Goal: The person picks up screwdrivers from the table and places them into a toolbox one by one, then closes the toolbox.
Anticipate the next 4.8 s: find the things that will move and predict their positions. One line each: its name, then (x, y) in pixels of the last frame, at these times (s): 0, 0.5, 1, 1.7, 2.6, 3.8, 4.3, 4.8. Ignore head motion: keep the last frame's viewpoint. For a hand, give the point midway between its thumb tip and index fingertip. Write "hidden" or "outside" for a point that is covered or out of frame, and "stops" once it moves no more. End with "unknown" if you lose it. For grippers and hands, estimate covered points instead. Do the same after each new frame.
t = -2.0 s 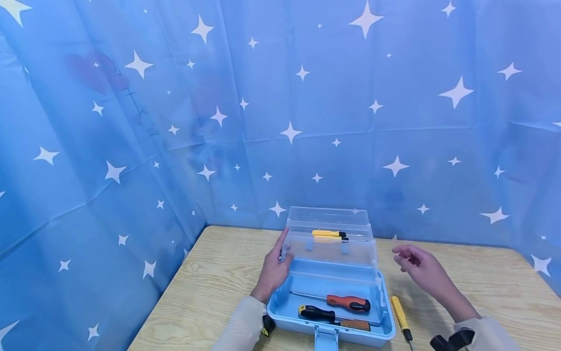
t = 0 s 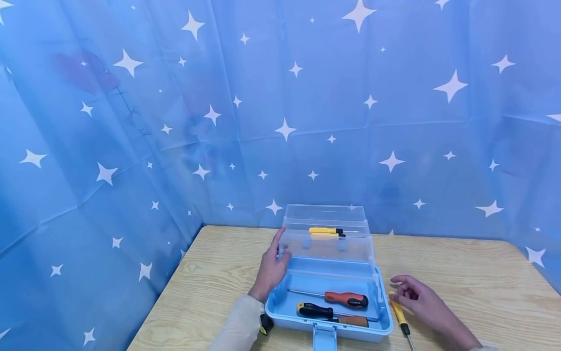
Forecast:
yellow-handled screwdriver: (401, 316) (401, 317) (401, 317) (401, 316) (406, 308) (410, 301) (408, 297) (404, 283)
right hand: (398, 290) (395, 294) (395, 295) (396, 295) (402, 285) (403, 276) (403, 273) (401, 270)

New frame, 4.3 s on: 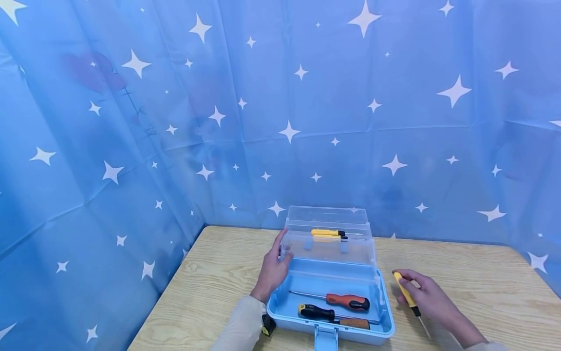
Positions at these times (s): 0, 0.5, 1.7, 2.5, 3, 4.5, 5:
yellow-handled screwdriver: (410, 300) (406, 285) (400, 266) (396, 256) (388, 250) (365, 230) (354, 225)
right hand: (405, 276) (403, 273) (402, 261) (400, 250) (393, 245) (370, 226) (359, 222)

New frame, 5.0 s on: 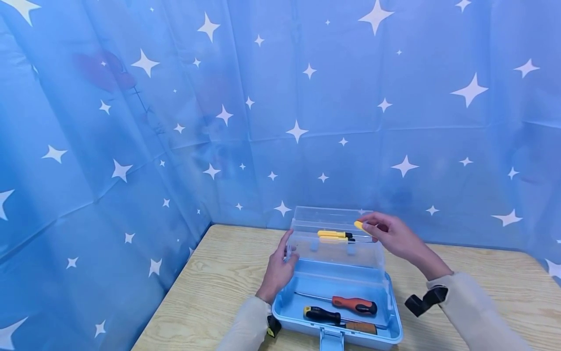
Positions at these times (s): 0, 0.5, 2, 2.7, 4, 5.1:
yellow-handled screwdriver: (362, 227) (351, 223) (329, 220) (327, 222) (328, 226) (342, 231)
right hand: (367, 225) (357, 221) (334, 219) (332, 219) (333, 221) (353, 214)

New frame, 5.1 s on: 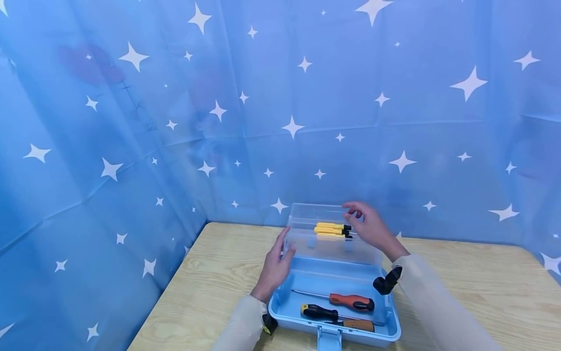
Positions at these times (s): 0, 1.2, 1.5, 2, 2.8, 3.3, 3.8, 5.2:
left hand: (298, 235) (287, 223) (286, 220) (286, 219) (285, 213) (285, 208) (285, 205) (282, 216)
right hand: (350, 211) (389, 232) (385, 232) (383, 229) (388, 222) (392, 216) (397, 210) (411, 225)

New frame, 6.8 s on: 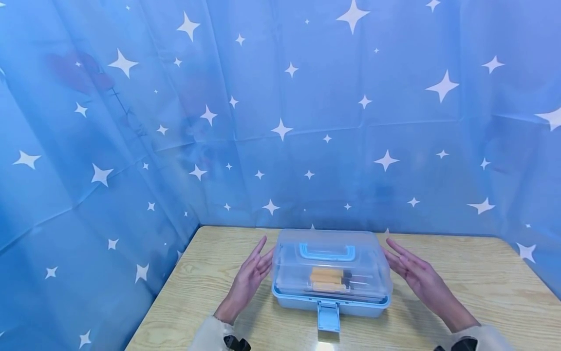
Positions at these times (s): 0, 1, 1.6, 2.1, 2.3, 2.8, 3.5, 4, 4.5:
left hand: (268, 245) (269, 254) (284, 252) (310, 249) (317, 249) (322, 250) (322, 251) unknown
right hand: (403, 249) (404, 258) (392, 253) (365, 261) (351, 267) (330, 292) (328, 309) (327, 302) (329, 293)

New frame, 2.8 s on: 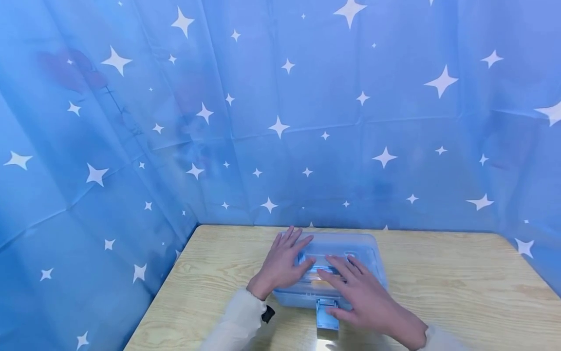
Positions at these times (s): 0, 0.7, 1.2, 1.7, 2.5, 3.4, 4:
right hand: (328, 291) (327, 307) (326, 300) (327, 291) (325, 292) (326, 301) (331, 307)

